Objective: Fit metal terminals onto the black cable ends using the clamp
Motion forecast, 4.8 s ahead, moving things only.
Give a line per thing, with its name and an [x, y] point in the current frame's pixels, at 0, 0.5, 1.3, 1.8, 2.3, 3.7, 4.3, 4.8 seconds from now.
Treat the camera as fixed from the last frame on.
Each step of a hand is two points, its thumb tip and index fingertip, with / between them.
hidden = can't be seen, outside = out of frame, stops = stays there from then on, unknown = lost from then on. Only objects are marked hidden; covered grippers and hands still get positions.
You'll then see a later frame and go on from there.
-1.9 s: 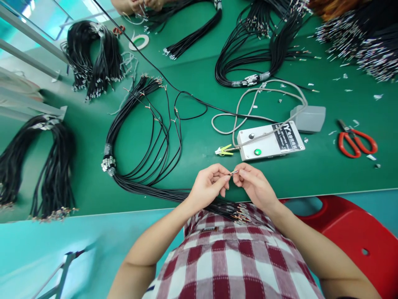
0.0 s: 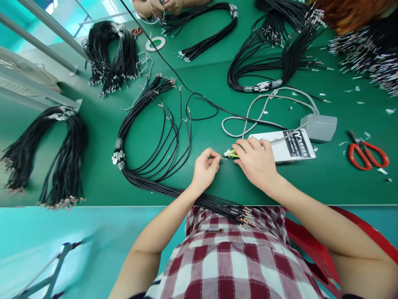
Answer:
black cable: [165, 189] [164, 187] [165, 188] [147, 182] [166, 188] stops
left hand: [223, 155]/[218, 160] [224, 151]/[218, 155] [225, 151]/[219, 155] [156, 120]/[156, 127] [238, 202]/[238, 205] [237, 177]/[237, 179] [237, 175]/[236, 179] [237, 176]/[234, 178]
right hand: [238, 155]/[235, 151] [239, 149]/[238, 156] [269, 170]/[267, 164] [256, 184]/[253, 181] [254, 182]/[251, 179] [252, 169]/[247, 172] [247, 172]/[247, 174] [245, 171]/[244, 172]

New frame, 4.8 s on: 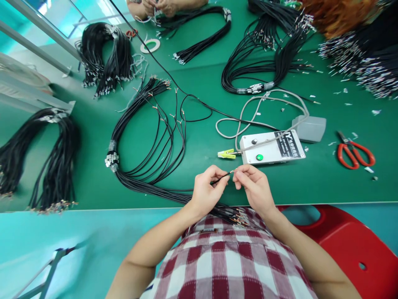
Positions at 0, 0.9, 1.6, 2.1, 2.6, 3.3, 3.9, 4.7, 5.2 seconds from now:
left hand: [229, 176]/[226, 179] [228, 176]/[224, 179] [226, 176]/[224, 178] [229, 176]/[225, 176] [234, 172]/[230, 174] [228, 174]/[228, 180] [216, 154]/[212, 159] [218, 155]/[214, 158] [209, 152]/[205, 156]
right hand: [236, 172]/[236, 173] [237, 168]/[234, 169] [237, 171]/[234, 174] [229, 172]/[229, 173] [231, 175]/[232, 179] [231, 176]/[231, 176] [229, 150]/[231, 155] [266, 164]/[265, 161] [262, 168]/[264, 168]

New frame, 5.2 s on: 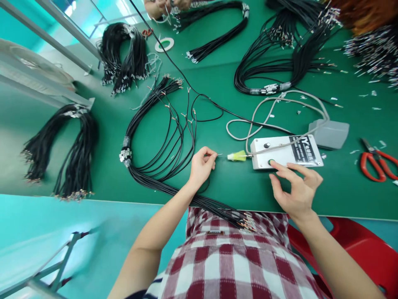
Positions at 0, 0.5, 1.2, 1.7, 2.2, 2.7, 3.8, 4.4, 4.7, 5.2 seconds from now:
right hand: [274, 175]/[276, 175] [260, 186]/[256, 182] [258, 188]/[254, 183] [252, 184]/[249, 183] [241, 182]/[240, 181] [240, 179]/[237, 180] [236, 177]/[233, 177] [236, 179]/[235, 180] stops

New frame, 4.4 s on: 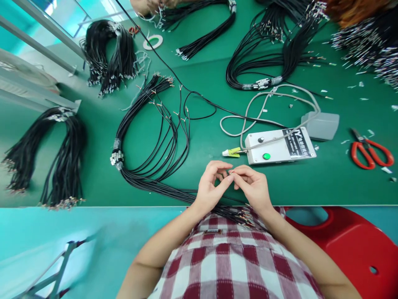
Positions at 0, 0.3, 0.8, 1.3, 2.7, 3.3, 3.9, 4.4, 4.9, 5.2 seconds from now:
black cable: [162, 186] [163, 186] [164, 186] [164, 186] [157, 195] [159, 195] [159, 194] [160, 196] [149, 184] [142, 167]
left hand: [233, 175]/[230, 169] [233, 171]/[231, 172] [228, 172]/[226, 175] [228, 172]/[227, 169] [218, 160]/[217, 165] [220, 154]/[219, 157] [220, 154]/[220, 157] [212, 152]/[210, 155] [176, 146]/[168, 137] [156, 133]/[138, 125]
right hand: [231, 175]/[230, 176] [230, 175]/[231, 178] [230, 174]/[230, 178] [231, 174]/[232, 178] [235, 159]/[234, 154] [237, 148]/[236, 156] [269, 160]/[269, 156] [270, 167]/[269, 167] [240, 192]/[238, 192] [241, 192]/[238, 193]

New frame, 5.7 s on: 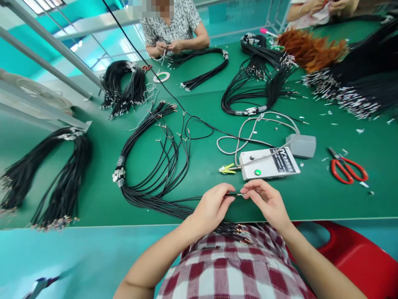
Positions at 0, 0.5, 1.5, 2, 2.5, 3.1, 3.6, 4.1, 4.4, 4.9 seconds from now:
black cable: [174, 201] [176, 201] [169, 200] [168, 201] [167, 202] [161, 204] [162, 203] [161, 204] [162, 203] [154, 191]
left hand: [233, 198]/[237, 192] [235, 194]/[235, 199] [234, 190]/[226, 191] [235, 186]/[231, 188] [227, 188]/[228, 192] [214, 171]/[213, 174] [216, 169]/[216, 172] [216, 170]/[216, 172] [211, 170]/[210, 172] [146, 144]/[148, 146]
right hand: [246, 190]/[244, 188] [245, 190]/[241, 193] [230, 187]/[229, 189] [232, 189]/[234, 193] [233, 192]/[233, 188] [232, 166]/[231, 170] [232, 166]/[230, 171] [262, 184]/[261, 184] [260, 184]/[260, 185] [248, 198]/[244, 196]

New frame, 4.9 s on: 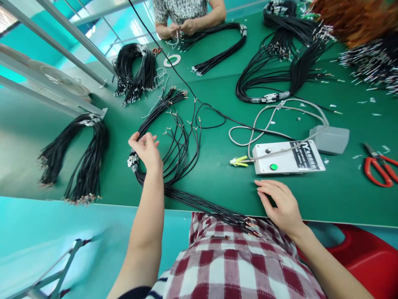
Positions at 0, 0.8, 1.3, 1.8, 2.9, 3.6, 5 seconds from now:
black cable: hidden [181, 187] [178, 188] [176, 187] [175, 188] [175, 189] [171, 192]
left hand: [156, 131]/[159, 133] [240, 200]/[246, 198] [241, 187]/[242, 189] [240, 184]/[239, 188] [239, 181]/[235, 185] [245, 185]/[246, 180] [227, 167]/[225, 171]
right hand: [261, 193]/[256, 190] [251, 200]/[245, 198] [247, 186]/[247, 180] [243, 182]/[243, 186] [242, 183]/[242, 181] [239, 184]/[240, 185] [244, 163]/[241, 163]

